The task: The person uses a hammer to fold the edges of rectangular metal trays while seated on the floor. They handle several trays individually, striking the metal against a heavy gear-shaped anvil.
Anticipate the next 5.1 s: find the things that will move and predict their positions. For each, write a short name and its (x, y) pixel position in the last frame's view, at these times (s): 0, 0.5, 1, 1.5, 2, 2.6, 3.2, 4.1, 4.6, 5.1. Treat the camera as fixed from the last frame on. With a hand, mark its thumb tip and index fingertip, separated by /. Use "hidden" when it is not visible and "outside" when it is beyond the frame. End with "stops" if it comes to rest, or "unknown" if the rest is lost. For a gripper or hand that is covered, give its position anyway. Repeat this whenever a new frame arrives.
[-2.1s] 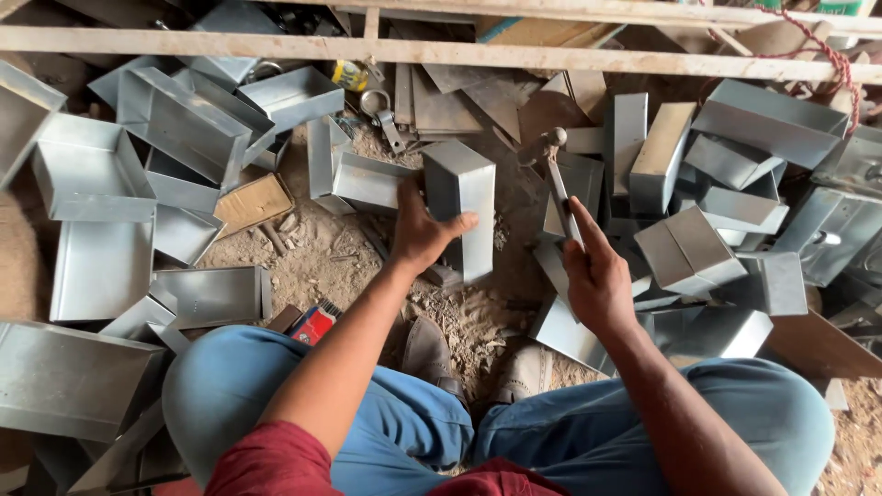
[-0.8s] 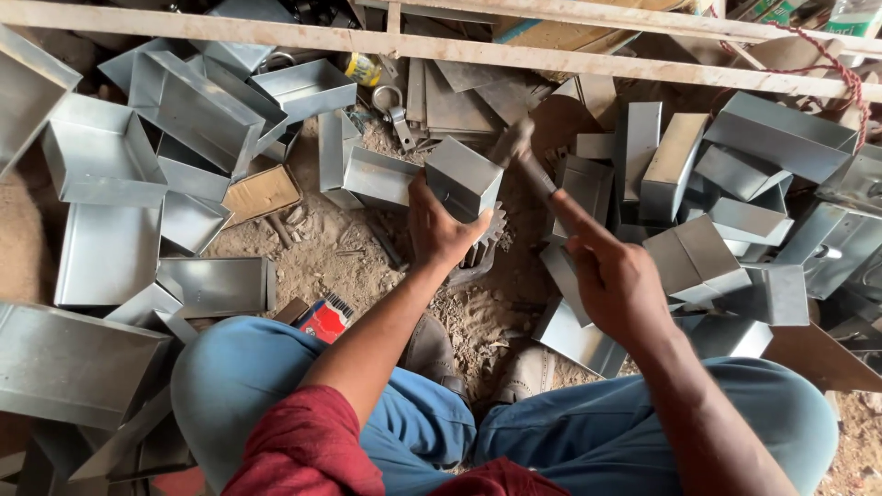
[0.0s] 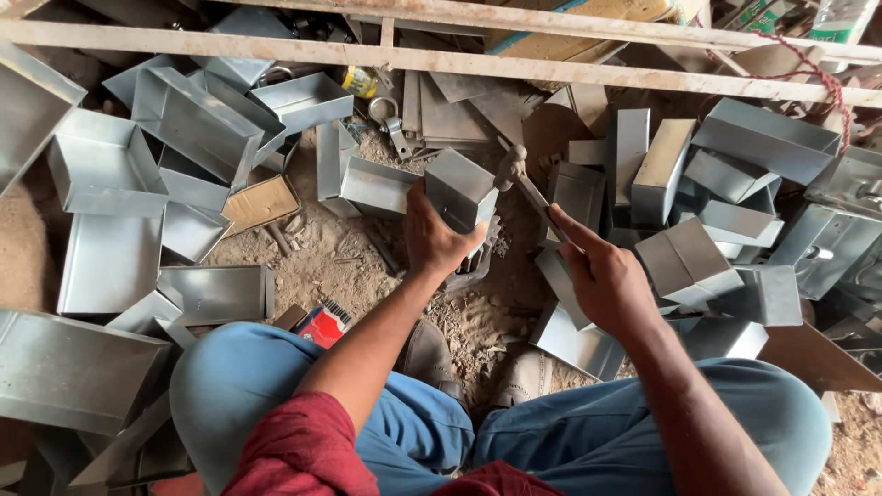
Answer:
ball-peen hammer: (536, 198) (555, 197) (548, 213) (541, 221) (568, 201) (543, 224) (547, 193) (626, 68) (763, 57) (694, 86)
rectangular sheet-metal tray: (462, 193) (464, 190) (471, 193) (468, 198) (518, 218) (517, 285) (490, 190) (508, 198) (516, 198) (519, 197)
left hand: (481, 219)/(425, 175) (483, 219)/(429, 169) (451, 173)/(448, 177) (442, 177)/(443, 188) (481, 199)/(494, 229) (511, 274)/(518, 249) (464, 196)/(458, 195) (476, 203)/(469, 190) stops
right hand: (564, 246)/(555, 200) (577, 248)/(581, 197) (554, 254)/(562, 219) (529, 276)/(551, 226) (535, 270)/(555, 251) (531, 300)/(549, 263) (566, 259)/(574, 207) (606, 182)/(615, 166) (626, 187)/(624, 186) (654, 204)/(649, 174)

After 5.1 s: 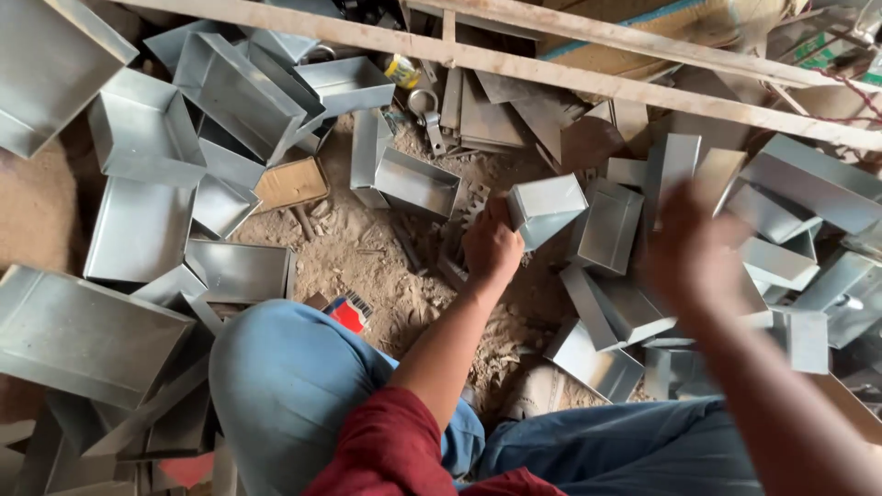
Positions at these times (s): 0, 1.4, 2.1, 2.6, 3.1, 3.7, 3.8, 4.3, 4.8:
ball-peen hammer: (737, 117) (570, 235) (573, 239) (573, 239) (576, 235) (569, 220) (569, 215) (556, 209) (647, 138)
rectangular sheet-metal tray: (546, 208) (543, 229) (542, 233) (544, 233) (544, 231) (541, 221) (540, 216) (529, 213) (528, 211)
left hand: (507, 214)/(501, 197) (511, 225)/(506, 217) (512, 228)/(507, 219) (512, 228)/(508, 217) (512, 227)/(506, 220) (510, 215)/(505, 209) (508, 217)/(503, 210) (498, 213)/(492, 201) (496, 210)/(493, 197)
right hand: (684, 229)/(681, 198) (588, 276)/(600, 285) (586, 281)/(595, 288) (589, 280)/(597, 295) (591, 279)/(598, 289) (587, 263)/(595, 274) (586, 258)/(594, 265) (573, 248)/(584, 257) (606, 211)/(607, 168)

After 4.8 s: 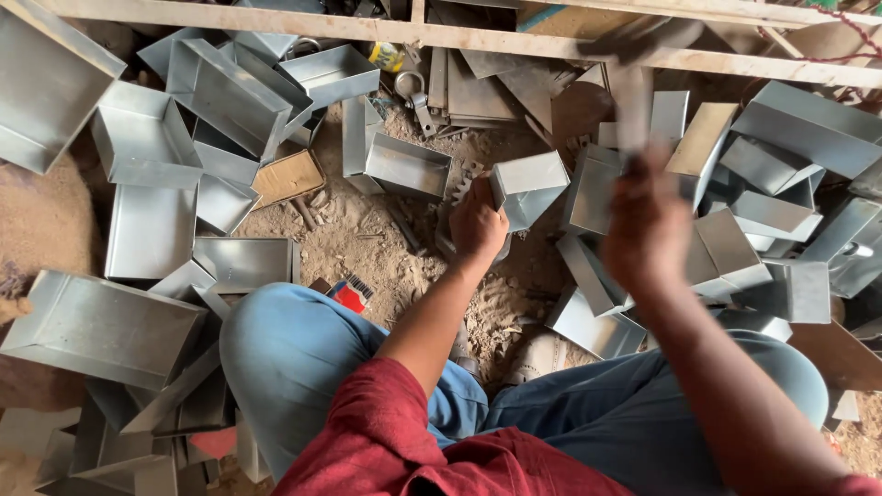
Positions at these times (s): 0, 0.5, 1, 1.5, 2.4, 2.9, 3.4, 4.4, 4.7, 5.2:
ball-peen hammer: (633, 107) (546, 177) (551, 178) (561, 141) (549, 173) (583, 122) (565, 168) (570, 232) (572, 224) (561, 210)
rectangular sheet-metal tray: (528, 189) (533, 192) (529, 189) (523, 174) (523, 183) (524, 182) (523, 182) (529, 247) (530, 242) (531, 222)
left hand: (495, 190)/(491, 177) (499, 196)/(496, 179) (497, 196)/(492, 179) (492, 181)/(486, 172) (492, 185)/(486, 175) (490, 188)/(484, 178) (494, 193)/(484, 179) (518, 266)/(499, 234) (504, 265)/(496, 232) (504, 222)/(499, 204)
right hand: (594, 188)/(593, 142) (579, 198)/(568, 159) (561, 230)/(568, 172) (587, 199)/(588, 142) (573, 225)/(574, 173) (603, 200)/(604, 147) (559, 247)/(582, 173) (583, 297)/(598, 239) (581, 291)/(603, 253) (585, 239)/(592, 238)

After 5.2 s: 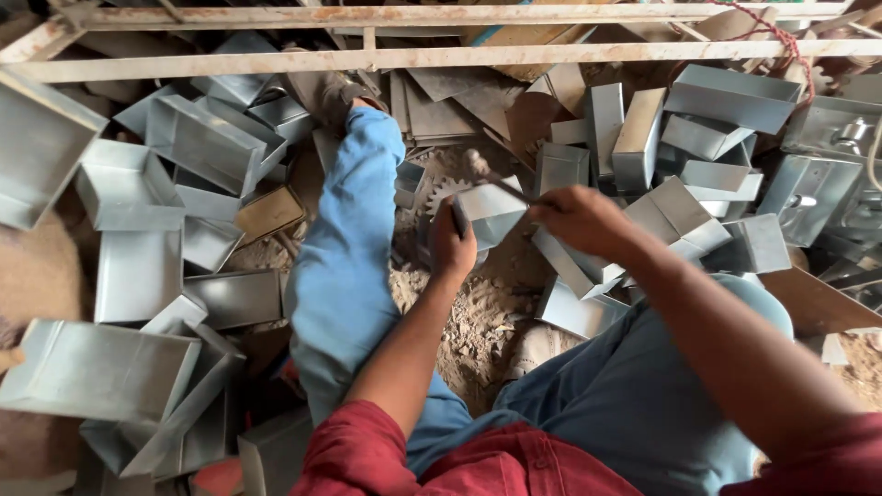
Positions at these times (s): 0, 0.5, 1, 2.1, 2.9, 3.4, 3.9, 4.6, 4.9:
ball-peen hammer: (510, 190) (530, 159) (500, 150) (546, 109) (500, 162) (501, 159) (504, 162) stops
rectangular sheet-metal tray: (489, 211) (488, 182) (480, 184) (478, 189) (469, 189) stops
left hand: (466, 213)/(460, 197) (460, 196)/(451, 174) (455, 195)/(449, 171) (450, 199)/(446, 178) (444, 196)/(438, 179) (445, 205)/(437, 183) (460, 203)/(441, 183) (460, 205)/(440, 181) (460, 202)/(439, 175)
right hand: (531, 212)/(540, 215) (547, 180)/(552, 187) (524, 173)/(539, 191) (541, 147)/(558, 168) (517, 192)/(545, 196) (519, 192)/(547, 197) (521, 194)/(546, 196) (520, 199)/(547, 201) (519, 200)/(547, 204)

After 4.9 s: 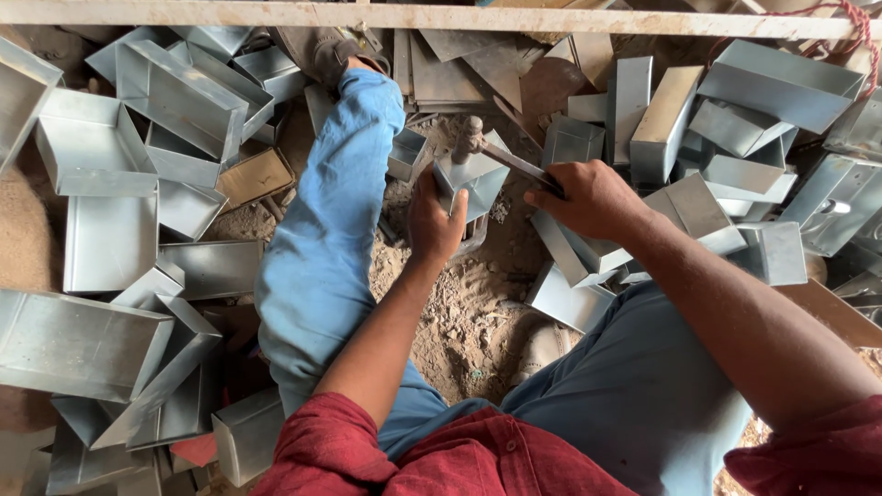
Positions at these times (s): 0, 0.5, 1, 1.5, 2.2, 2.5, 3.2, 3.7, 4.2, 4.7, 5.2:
ball-peen hammer: (510, 160) (512, 160) (507, 160) (496, 152) (538, 92) (486, 147) (503, 117) (517, 127) (520, 93) (529, 121) (564, 60)
rectangular sheet-metal tray: (473, 179) (472, 178) (469, 178) (476, 180) (484, 177) (486, 177) (485, 176) (491, 178) (485, 173) (482, 178) (490, 178)
left hand: (462, 192)/(437, 163) (461, 192)/(438, 162) (463, 186)/(437, 160) (446, 181)/(441, 160) (451, 184)/(447, 162) (455, 181)/(451, 163) (451, 188)/(445, 165) (452, 187)/(448, 170) (450, 188)/(447, 166) (451, 186)/(451, 168) (452, 195)/(448, 177)
right hand: (528, 198)/(559, 200) (527, 198)/(558, 200) (527, 193)/(555, 197) (525, 176)/(545, 190) (552, 133)/(568, 155) (525, 166)/(543, 175) (538, 148)/(550, 155) (531, 166)/(548, 159) (539, 149)/(553, 152) (562, 145)/(574, 164) (568, 149)/(568, 145)

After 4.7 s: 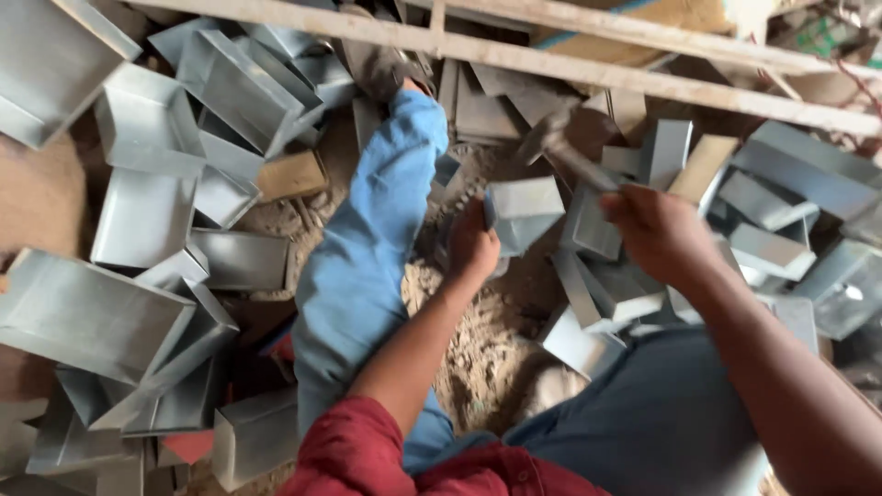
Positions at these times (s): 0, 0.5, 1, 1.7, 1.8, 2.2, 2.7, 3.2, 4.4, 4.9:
ball-peen hammer: (586, 168) (629, 117) (555, 201) (638, 190) (868, 203) (606, 202) (574, 207) (555, 238) (556, 254) (571, 241)
rectangular sheet-metal tray: (524, 214) (530, 214) (528, 224) (548, 218) (544, 226) (542, 223) (526, 219) (529, 221) (496, 219) (496, 215)
left hand: (492, 217)/(495, 200) (490, 225)/(489, 208) (492, 228)/(493, 210) (505, 232)/(504, 212) (504, 232)/(503, 213) (494, 212)/(496, 199) (491, 224)/(493, 204) (491, 225)/(491, 205) (473, 213)/(477, 193) (475, 211)/(478, 190)
right hand: (617, 196)/(624, 215) (621, 201)/(620, 196) (599, 227)/(607, 235) (668, 268)/(661, 260) (741, 260)/(725, 244) (615, 249)/(610, 247) (596, 241)/(604, 259) (578, 266)/(592, 275) (585, 279)/(593, 320) (596, 263)/(604, 311)

